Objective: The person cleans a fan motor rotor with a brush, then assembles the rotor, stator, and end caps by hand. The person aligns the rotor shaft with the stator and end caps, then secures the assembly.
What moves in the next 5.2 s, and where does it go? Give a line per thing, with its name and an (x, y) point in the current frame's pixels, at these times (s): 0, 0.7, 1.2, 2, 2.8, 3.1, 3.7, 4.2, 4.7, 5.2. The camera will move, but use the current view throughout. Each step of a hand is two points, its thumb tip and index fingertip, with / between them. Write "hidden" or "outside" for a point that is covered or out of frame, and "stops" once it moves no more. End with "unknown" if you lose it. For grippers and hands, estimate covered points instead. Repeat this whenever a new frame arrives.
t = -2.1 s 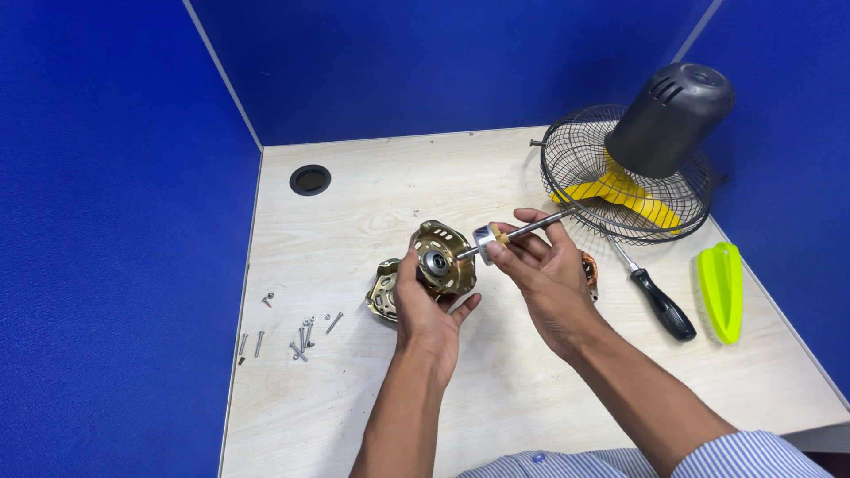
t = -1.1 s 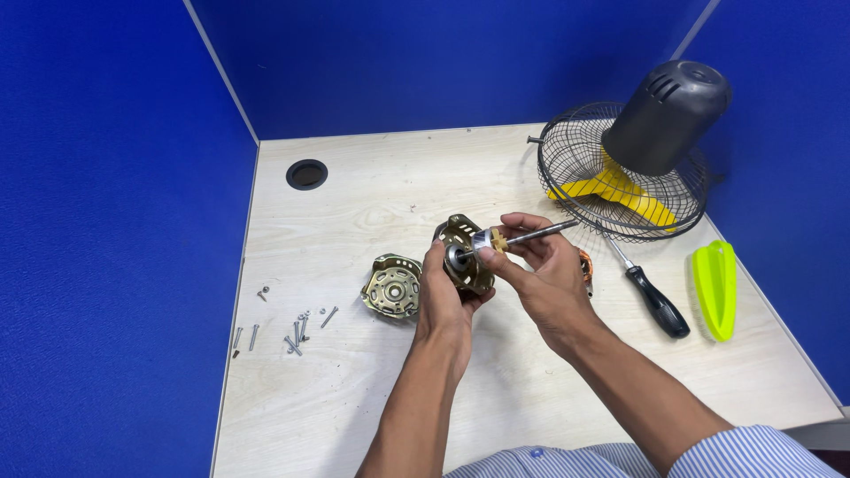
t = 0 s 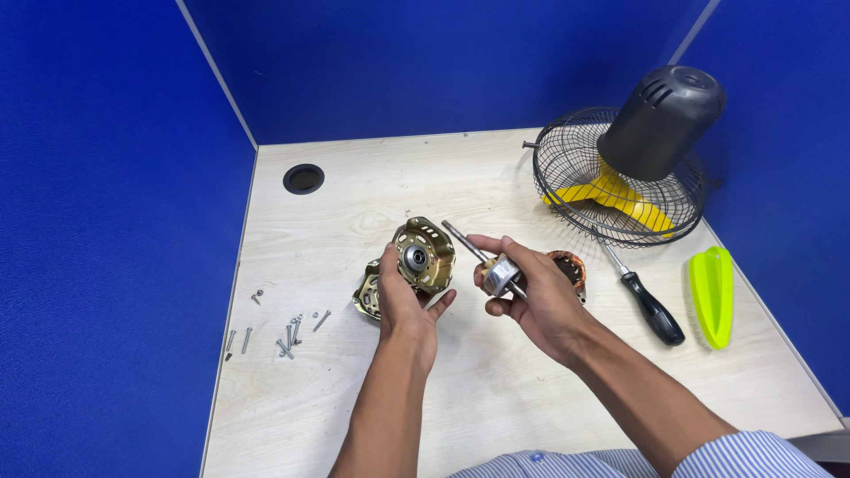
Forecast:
brass-coloured motor end cap: (421, 255) (437, 254) (456, 256) (457, 248) (439, 260) (441, 258) (437, 257) (457, 249) stops
silver rotor with shaft: (499, 275) (500, 289) (486, 287) (471, 260) (449, 256) (453, 256) (449, 254) (473, 260) (471, 266) (468, 267)
stator with copper windings: (567, 272) (567, 272) (567, 272) (567, 272) (554, 275) (553, 268) (537, 245) (506, 263) stops
left hand: (388, 245)/(415, 248) (411, 244)/(430, 245) (431, 247)/(447, 246) (443, 250)/(452, 244) (410, 254)/(438, 250) (413, 255)/(437, 248) (410, 252)/(431, 243) (449, 254)/(457, 235) (449, 254)/(452, 238) (448, 259)/(453, 252)
right hand: (509, 240)/(469, 243) (494, 250)/(463, 268) (473, 258)/(478, 263) (471, 258)/(479, 256) (520, 307)/(578, 253) (527, 291)/(576, 256) (565, 238)/(546, 238) (504, 266)/(511, 234) (487, 281)/(506, 230) (477, 287)/(504, 232)

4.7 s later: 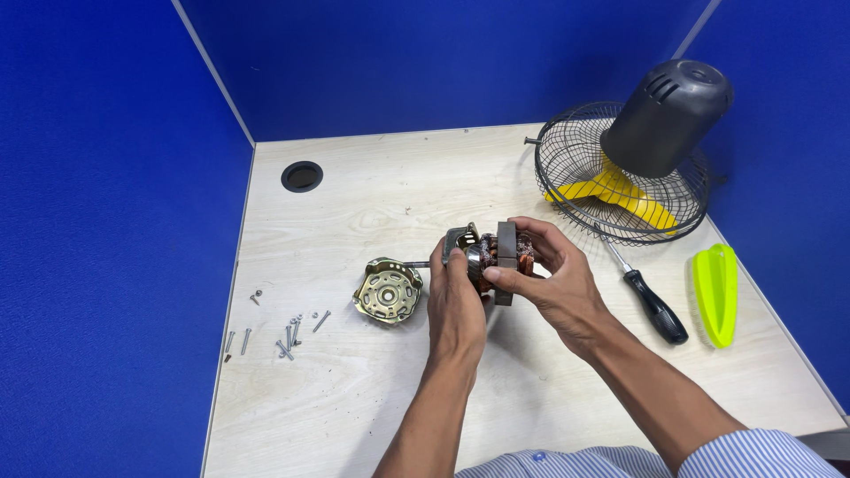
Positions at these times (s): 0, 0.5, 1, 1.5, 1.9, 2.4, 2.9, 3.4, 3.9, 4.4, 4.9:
brass-coloured motor end cap: (460, 247) (458, 247) (453, 251) (449, 247) (451, 246) (454, 245) (449, 246) (427, 246) (427, 249) (434, 250) (442, 241)
silver rotor with shaft: (474, 263) (471, 265) (465, 267) (462, 263) (463, 262) (469, 260) (464, 263) (443, 262) (443, 254) (452, 259) (459, 255)
stator with copper windings: (507, 262) (505, 265) (498, 267) (492, 259) (492, 262) (497, 264) (491, 261) (502, 262) (530, 235) (521, 245) (508, 247)
left hand: (452, 251)/(455, 235) (451, 256)/(456, 249) (442, 249)/(458, 258) (440, 250)/(460, 270) (444, 248)/(454, 259) (449, 246)/(457, 254) (442, 248)/(459, 267) (416, 252)/(441, 262) (410, 244)/(427, 249) (422, 249)/(441, 252) (432, 240)/(445, 246)
right hand: (490, 279)/(509, 227) (480, 285)/(508, 229) (475, 287)/(502, 234) (471, 300)/(496, 230) (466, 294)/(497, 231) (478, 292)/(505, 232) (471, 306)/(494, 231) (484, 279)/(505, 226) (545, 218)/(530, 215) (534, 236)/(524, 242) (511, 245)/(507, 239)

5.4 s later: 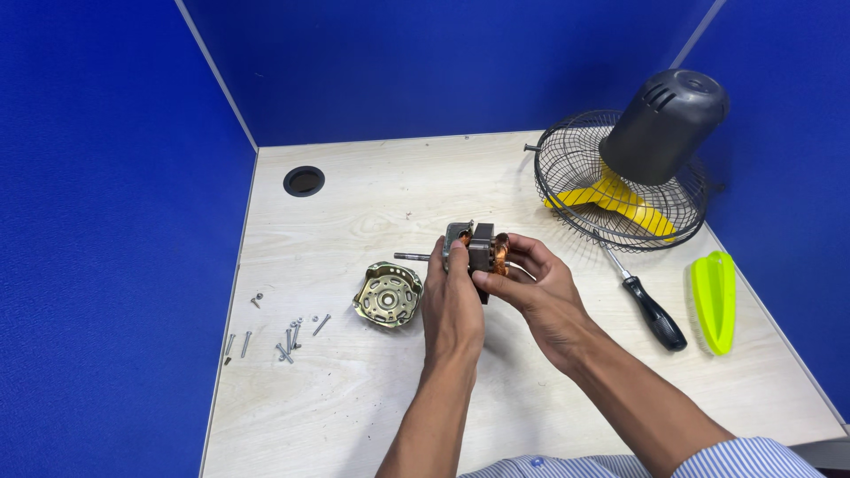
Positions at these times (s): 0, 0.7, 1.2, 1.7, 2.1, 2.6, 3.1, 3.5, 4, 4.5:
brass-coloured motor end cap: (456, 243) (452, 244) (451, 243) (450, 246) (450, 245) (450, 243) (441, 252) (456, 285) (492, 276) (497, 275)
silver rotor with shaft: (414, 256) (414, 265) (416, 269) (415, 271) (416, 270) (414, 267) (438, 258) (460, 250) stops
stator with copper windings: (485, 256) (480, 260) (478, 261) (478, 262) (476, 263) (478, 263) (479, 253) (463, 252) stops
left hand: (453, 243)/(442, 240) (444, 245)/(472, 262) (441, 246)/(471, 270) (432, 249)/(467, 264) (432, 253)/(466, 265) (435, 251)/(472, 263) (452, 237)/(458, 260) (418, 231)/(470, 244) (418, 237)/(487, 246) (424, 233)/(496, 247)
right hand: (480, 281)/(494, 241) (474, 306)/(494, 242) (474, 308)/(491, 241) (474, 300)/(495, 240) (471, 302)/(493, 241) (473, 294)/(495, 238) (468, 288)/(492, 229) (514, 247)/(485, 244) (491, 291)/(480, 274) (501, 275)/(505, 284)

